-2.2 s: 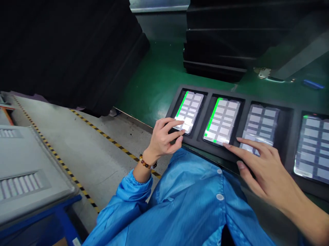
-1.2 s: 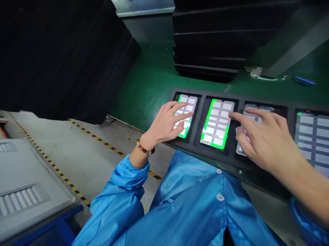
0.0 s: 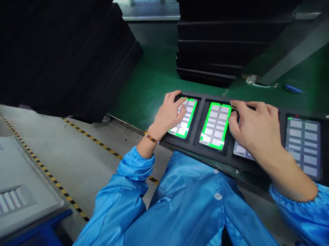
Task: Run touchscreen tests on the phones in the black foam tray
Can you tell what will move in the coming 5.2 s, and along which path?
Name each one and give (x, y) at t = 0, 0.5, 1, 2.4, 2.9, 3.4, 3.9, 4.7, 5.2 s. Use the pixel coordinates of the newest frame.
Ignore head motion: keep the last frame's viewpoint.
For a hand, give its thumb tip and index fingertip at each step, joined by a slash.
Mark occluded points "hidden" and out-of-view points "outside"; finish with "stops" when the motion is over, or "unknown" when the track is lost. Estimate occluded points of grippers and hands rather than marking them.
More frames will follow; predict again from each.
left hand: (182, 106)/(186, 100) (192, 112)/(198, 101) (186, 111)/(188, 103) (168, 137)/(176, 130) (167, 134)/(174, 128) (166, 133)/(173, 126) (171, 134)/(177, 128) (167, 130)/(171, 124) (174, 128)/(178, 121)
right hand: (235, 113)/(230, 104) (228, 115)/(222, 105) (224, 117)/(218, 107) (223, 144)/(215, 132) (224, 142)/(216, 129) (221, 138)/(213, 125) (232, 154)/(222, 141) (230, 148)/(223, 135) (227, 141)/(218, 130)

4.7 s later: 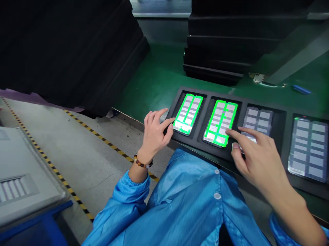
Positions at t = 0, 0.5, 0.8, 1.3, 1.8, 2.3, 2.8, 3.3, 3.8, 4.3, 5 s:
left hand: (171, 125)/(175, 120) (178, 123)/(183, 117) (185, 126)/(189, 119) (177, 124)/(181, 119) (195, 124)/(198, 116) (180, 119)/(184, 112) (192, 123)/(196, 116) (179, 117)/(182, 110) (189, 117)/(192, 109) (183, 114)/(185, 107) (187, 116)/(190, 109)
right hand: (234, 145)/(227, 132) (231, 138)/(223, 127) (233, 137)/(225, 126) (234, 137)/(225, 126) (222, 130)/(215, 118) (236, 131)/(229, 119) (232, 129)/(226, 118) (239, 129)/(233, 117) (229, 126)/(222, 116) (231, 121)/(223, 110) (228, 124)/(220, 113)

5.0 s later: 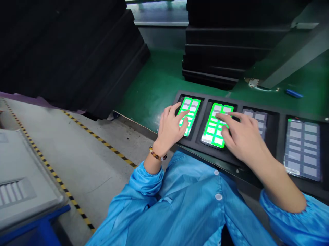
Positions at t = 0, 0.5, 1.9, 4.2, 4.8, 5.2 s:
left hand: (185, 118)/(188, 112) (193, 113)/(197, 106) (174, 105)/(179, 99) (224, 125)/(233, 116) (242, 117)/(251, 111) (241, 125)/(249, 117)
right hand: (224, 126)/(216, 116) (222, 119)/(216, 108) (256, 122)/(249, 109) (324, 133)/(308, 117) (311, 130)/(294, 117) (310, 134)/(293, 120)

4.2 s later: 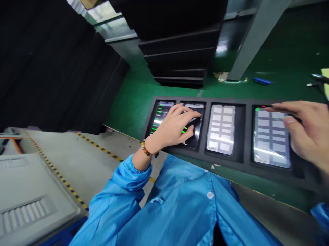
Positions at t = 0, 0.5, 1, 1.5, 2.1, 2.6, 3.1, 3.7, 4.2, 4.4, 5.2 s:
left hand: (191, 126)/(200, 116) (209, 116)/(219, 107) (209, 123)/(217, 114) (205, 138)/(215, 128) (204, 158)/(214, 148) (203, 162)/(212, 154) (216, 166)/(228, 157) (220, 156)/(237, 152) (222, 134)/(237, 128) (222, 125)/(237, 119) (215, 115)/(226, 108)
right hand: (286, 121)/(273, 106) (275, 119)/(260, 107) (274, 123)/(260, 110) (274, 146)/(259, 130) (278, 175)/(262, 156) (282, 181)/(271, 163) (310, 190)/(300, 167) (311, 180)/(304, 155) (311, 145)/(293, 129) (312, 134)/(293, 119) (285, 119)/(271, 106)

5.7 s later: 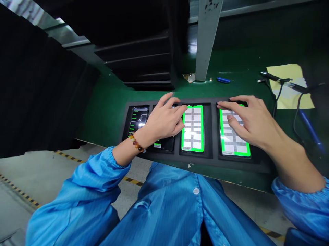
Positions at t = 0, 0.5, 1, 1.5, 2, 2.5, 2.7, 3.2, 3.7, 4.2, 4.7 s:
left hand: (180, 117)/(187, 109) (182, 118)/(189, 109) (185, 125)/(193, 117) (185, 145)/(194, 136) (182, 165)/(195, 156) (179, 157)/(187, 143) (190, 160)/(198, 146) (179, 156)/(188, 143) (197, 155)/(204, 145) (199, 148)/(206, 137) (191, 144)/(194, 130)
right hand: (229, 117)/(219, 104) (241, 115)/(232, 103) (240, 118)/(231, 107) (245, 146)/(234, 130) (250, 174)/(237, 157) (240, 164)/(228, 148) (246, 164)/(234, 148) (242, 162)/(231, 146) (258, 161)/(248, 143) (252, 150)/(241, 135) (229, 144)/(221, 129)

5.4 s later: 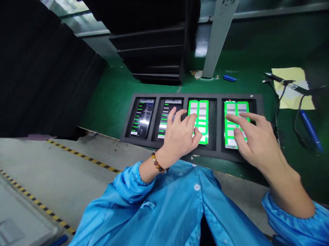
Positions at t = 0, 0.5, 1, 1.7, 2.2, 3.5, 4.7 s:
left hand: (196, 128)/(199, 118) (191, 125)/(194, 116) (212, 122)/(215, 114) (128, 112)/(126, 105) (124, 115)/(127, 110) (135, 113)/(143, 111) (141, 111)/(151, 105)
right hand: (235, 130)/(228, 117) (249, 125)/(242, 113) (254, 118)/(249, 103) (211, 120)/(202, 110) (257, 111)/(250, 97) (255, 123)/(241, 113) (225, 113)/(215, 102)

